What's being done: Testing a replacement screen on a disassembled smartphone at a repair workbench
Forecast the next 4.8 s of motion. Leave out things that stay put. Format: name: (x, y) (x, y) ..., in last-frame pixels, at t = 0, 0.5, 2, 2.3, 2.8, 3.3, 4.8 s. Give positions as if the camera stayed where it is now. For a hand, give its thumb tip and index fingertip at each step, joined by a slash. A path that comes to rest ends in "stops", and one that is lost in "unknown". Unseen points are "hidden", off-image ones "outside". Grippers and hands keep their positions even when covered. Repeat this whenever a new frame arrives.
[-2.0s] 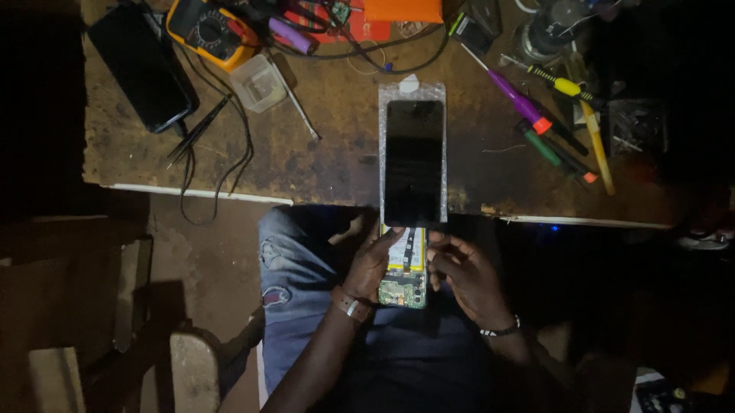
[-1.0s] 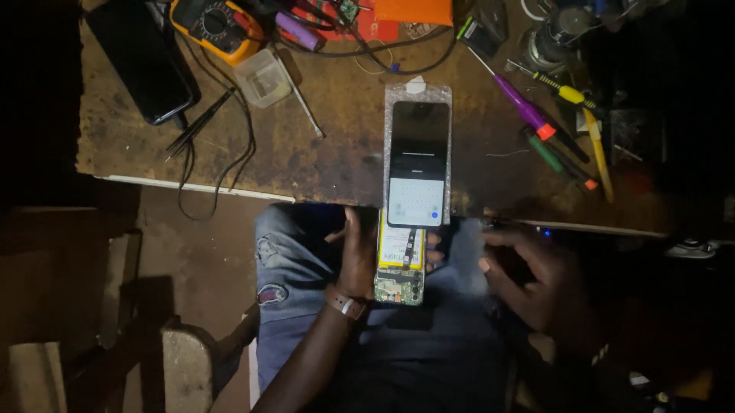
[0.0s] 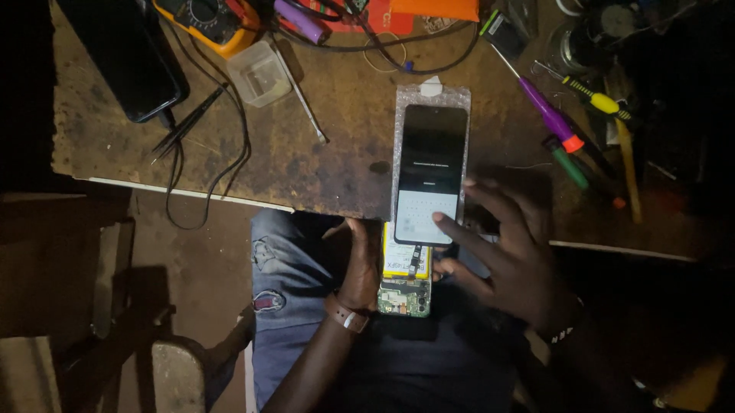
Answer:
left hand: (344, 214)/(436, 219) (351, 218)/(420, 201) (347, 226)/(436, 232) (346, 218)/(433, 227) (342, 214)/(427, 227) (343, 211)/(430, 229) (381, 206)/(435, 231)
right hand: (444, 254)/(437, 218) (434, 256)/(428, 216) (491, 234)/(488, 217) (495, 234)/(490, 216) (512, 214)/(506, 195) (515, 208)/(509, 192) (487, 215)/(479, 202)

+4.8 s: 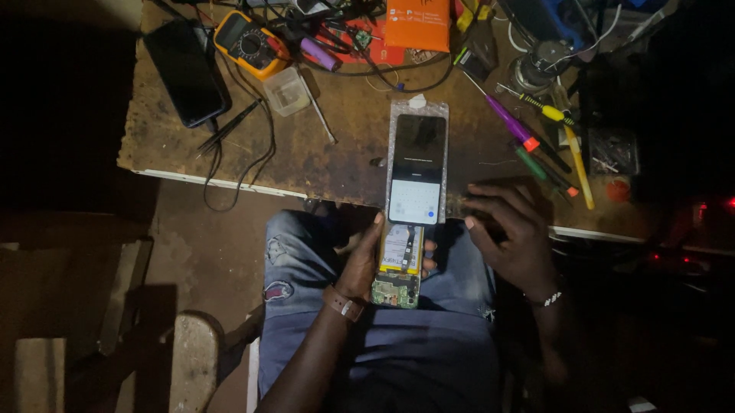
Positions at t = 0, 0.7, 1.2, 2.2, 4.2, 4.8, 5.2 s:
opened smartphone body with exposed battery and circuit board: (399, 263) (398, 262) (397, 262) (395, 260) (322, 289) (395, 283) (398, 287)
left hand: (380, 212)/(428, 237) (381, 211)/(429, 237) (381, 211)/(429, 236) (381, 209)/(426, 235) (291, 244)/(342, 253) (378, 230)/(422, 255) (381, 234)/(425, 259)
right hand: (468, 213)/(461, 202) (449, 223)/(444, 210) (449, 222)/(442, 207) (444, 226)/(445, 203) (366, 248)/(358, 227) (450, 249)/(447, 228) (458, 249)/(455, 228)

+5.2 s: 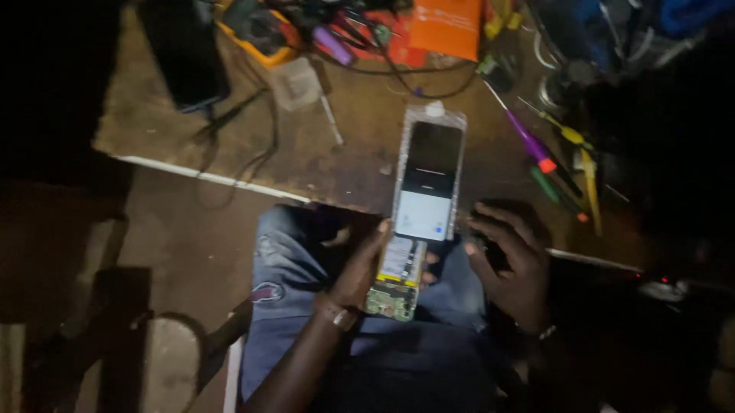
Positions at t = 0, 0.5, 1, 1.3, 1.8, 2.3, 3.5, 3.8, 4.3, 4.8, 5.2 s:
left hand: (384, 219)/(426, 247) (369, 219)/(424, 249) (355, 216)/(426, 245) stops

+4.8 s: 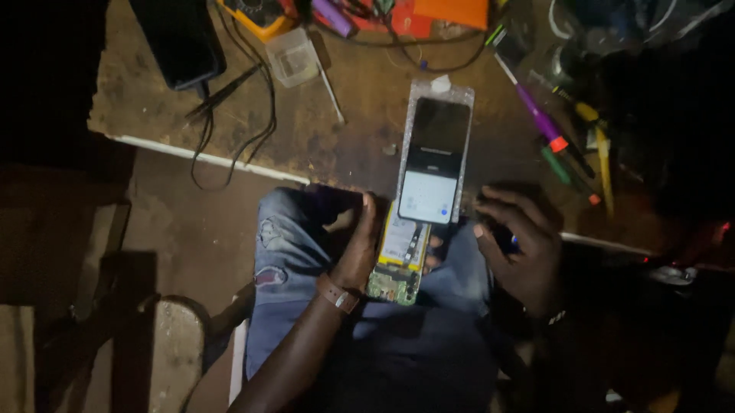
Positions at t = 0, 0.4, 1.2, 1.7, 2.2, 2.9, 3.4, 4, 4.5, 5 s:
left hand: (365, 197)/(433, 225) (362, 196)/(434, 226) (394, 203)/(432, 218) (403, 205)/(419, 190) (406, 204)/(429, 191) (402, 203)/(425, 191) (402, 202)/(423, 201) (397, 200)/(419, 198) (398, 194)/(418, 192) (406, 189)/(421, 184)
right hand: (478, 221)/(476, 205) (477, 221)/(475, 204) (436, 241)/(434, 209) (420, 251)/(415, 212) (426, 244)/(427, 201) (424, 251)/(422, 209) (424, 267)/(433, 259) (388, 263)/(394, 264) (383, 263)/(395, 268) (380, 265)/(389, 263)

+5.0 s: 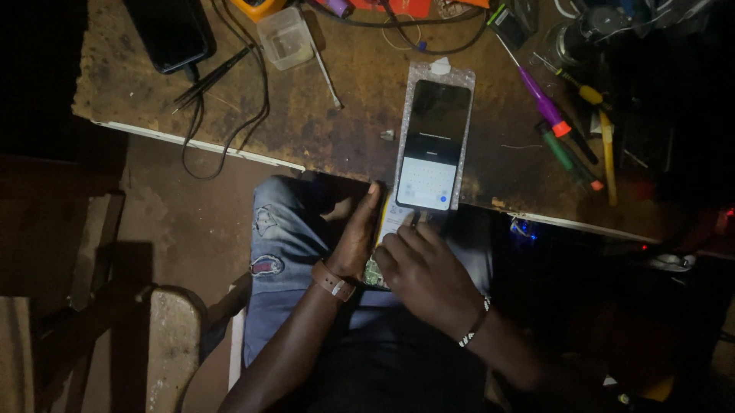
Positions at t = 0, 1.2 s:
left hand: (405, 181)/(419, 177) (376, 185)/(406, 195)
right hand: (377, 258)/(387, 256) (405, 258)/(417, 257)

